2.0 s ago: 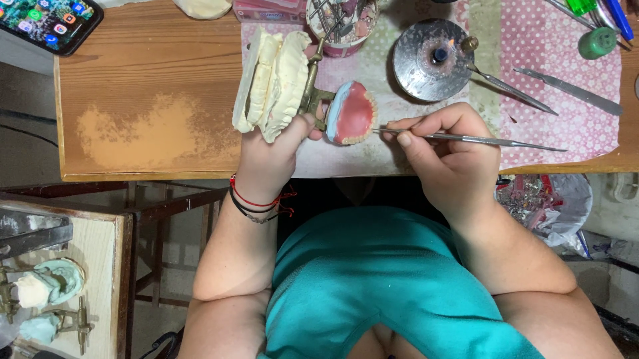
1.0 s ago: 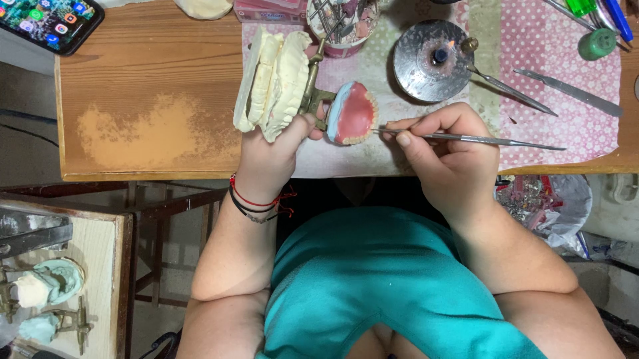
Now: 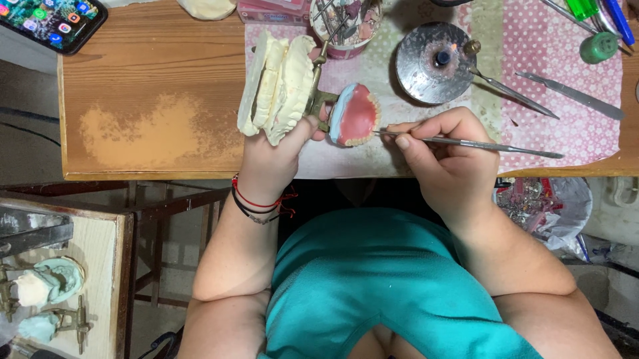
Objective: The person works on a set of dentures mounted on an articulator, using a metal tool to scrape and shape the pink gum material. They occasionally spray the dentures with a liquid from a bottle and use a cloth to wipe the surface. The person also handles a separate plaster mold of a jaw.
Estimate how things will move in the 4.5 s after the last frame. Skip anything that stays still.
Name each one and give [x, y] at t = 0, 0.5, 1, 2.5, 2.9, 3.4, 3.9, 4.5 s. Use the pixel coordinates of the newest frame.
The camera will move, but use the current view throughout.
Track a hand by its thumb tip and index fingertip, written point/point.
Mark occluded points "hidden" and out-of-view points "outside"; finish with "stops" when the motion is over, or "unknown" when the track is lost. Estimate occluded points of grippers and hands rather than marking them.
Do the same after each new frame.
brass articulator with pink denture and plaster jaw casts: [312, 100] [312, 101] [312, 101] [312, 101] [312, 101] [312, 101] [312, 101] [298, 91]
long double-ended metal wax carver: [469, 144] [468, 144] [473, 140] [472, 138] [473, 137] [472, 136] [481, 132] [474, 135]
left hand: [313, 121]/[320, 126] [310, 123]/[319, 139] [311, 121]/[320, 135] [310, 123]/[320, 138] [311, 123]/[321, 138] [311, 123]/[321, 138] [312, 122]/[319, 135] [300, 112]/[314, 112]

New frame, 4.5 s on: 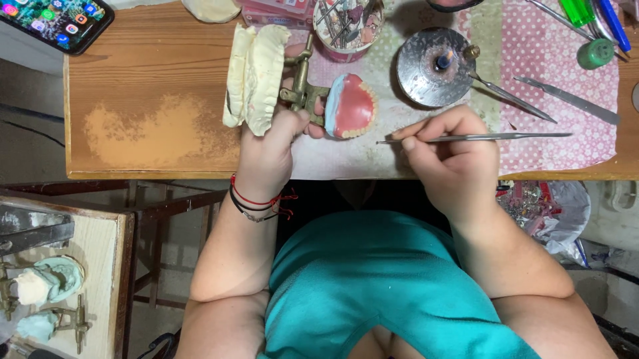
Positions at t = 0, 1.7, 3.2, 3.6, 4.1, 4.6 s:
brass articulator with pink denture and plaster jaw casts: [302, 93] [308, 90] [285, 94] [281, 90] [282, 75] [289, 53]
long double-ended metal wax carver: [474, 138] hidden [539, 53] [541, 58] stops
translucent plastic squeeze bottle with nozzle: hidden hidden outside outside outside [408, 171]
left hand: [304, 114]/[317, 113] [307, 112]/[322, 112] [280, 104]/[282, 75] [275, 103]/[278, 67] [268, 80]/[280, 33] [276, 57]/outside

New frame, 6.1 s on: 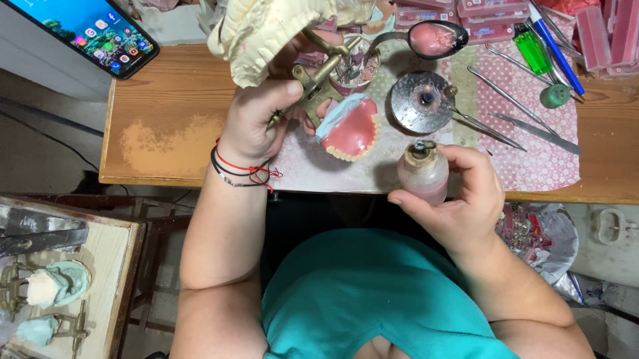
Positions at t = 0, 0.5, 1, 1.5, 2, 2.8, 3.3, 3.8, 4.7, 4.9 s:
brass articulator with pink denture and plaster jaw casts: [312, 82] [313, 80] [312, 80] [325, 84] [319, 96] [306, 110] [306, 117] [310, 142] [304, 163] [293, 170]
translucent plastic squeeze bottle with nozzle: [423, 175] [408, 173] [486, 157] [501, 158] [495, 160] [601, 136] [617, 122] [617, 122] [617, 122] hidden
left hand: [302, 86]/[326, 34] [303, 87]/[318, 77] [300, 86]/[323, 83] [315, 109]/[308, 113] [311, 106]/[332, 60] [308, 125]/[315, 90] [323, 150]/[312, 111] [328, 177]/[301, 108] [326, 201]/[298, 126] [319, 219]/[284, 138]
right hand: [393, 195]/[442, 152] [377, 191]/[424, 152] [451, 172]/[510, 134] [467, 168]/[522, 139] [456, 169]/[511, 138] [597, 125]/[608, 118] unknown

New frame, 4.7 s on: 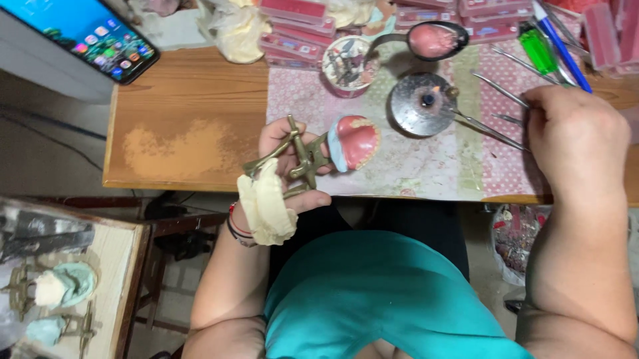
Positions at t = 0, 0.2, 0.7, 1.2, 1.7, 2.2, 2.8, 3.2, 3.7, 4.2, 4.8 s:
brass articulator with pink denture and plaster jaw casts: [303, 168] [292, 174] [262, 178] [266, 186] [263, 222] [258, 227] [292, 234] [304, 230] [312, 228] [336, 212] [380, 213]
left hand: [325, 206]/[297, 131] [318, 224]/[283, 142] [319, 189]/[244, 171] [235, 184]/[205, 153] [267, 203]/[232, 141] [261, 209]/[226, 151] [272, 205]/[284, 183] [294, 189]/[309, 191] [306, 185]/[321, 184] [285, 196]/[310, 176] [362, 276]/[351, 177]
right hand: [541, 109]/[530, 95] [526, 115]/[520, 108] [334, 302]/[299, 203] [322, 290]/[303, 225] [315, 318]/[302, 251] [320, 329]/[304, 254] [329, 274]/[323, 220] [334, 273]/[326, 213] [338, 270]/[333, 208] [375, 245]/[343, 183] [428, 221]/[367, 164]

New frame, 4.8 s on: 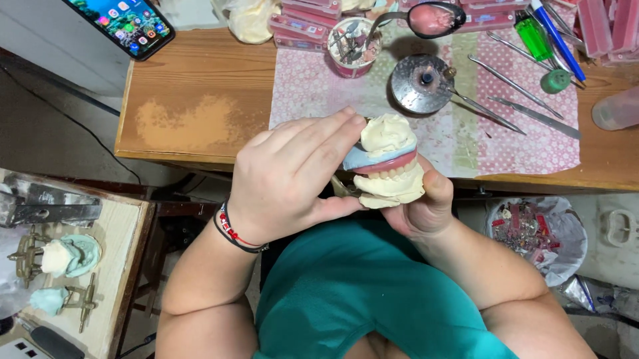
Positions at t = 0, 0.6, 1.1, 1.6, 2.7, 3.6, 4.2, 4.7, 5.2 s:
brass articulator with pink denture and plaster jaw casts: [385, 163] [394, 157] [390, 147] [368, 142] [363, 139] [364, 138] [364, 138] [366, 138] [389, 143]
left hand: [367, 208]/[359, 121] [377, 197]/[376, 111] [360, 153]/[370, 105] [342, 146]/[356, 117] [340, 147]/[348, 117] [332, 140]/[355, 114] [337, 142]/[354, 114] [339, 141]/[357, 114] [369, 173]/[390, 112]
right hand: [430, 173]/[373, 129] [429, 202]/[397, 138] [413, 196]/[406, 146] [389, 178]/[381, 142] [382, 172]/[376, 142] [390, 173]/[380, 138] [390, 170]/[380, 138] [391, 169]/[380, 137] [423, 150]/[380, 138]

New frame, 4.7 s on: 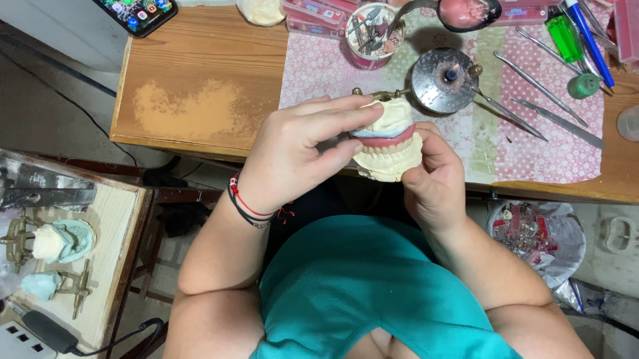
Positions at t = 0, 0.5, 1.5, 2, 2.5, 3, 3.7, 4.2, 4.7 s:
brass articulator with pink denture and plaster jaw casts: [384, 138] [409, 145] [382, 135] [384, 120] [381, 118] stops
long double-ended metal wax carver: [541, 88] [541, 88] [541, 88] [538, 83] [536, 149] [478, 176] [474, 181] stops
left hand: [355, 140]/[379, 113] [384, 176]/[417, 114] [389, 173]/[358, 134] [391, 174]/[357, 133] [387, 173]/[357, 129] [385, 164]/[360, 123] stops
right hand: [410, 174]/[398, 136] [447, 155]/[398, 137] [452, 127]/[420, 120] [579, 103]/[569, 80] [472, 134]/[484, 136] [415, 139]/[428, 144] [411, 138]/[424, 146] [411, 139]/[424, 148] [410, 139]/[419, 151]

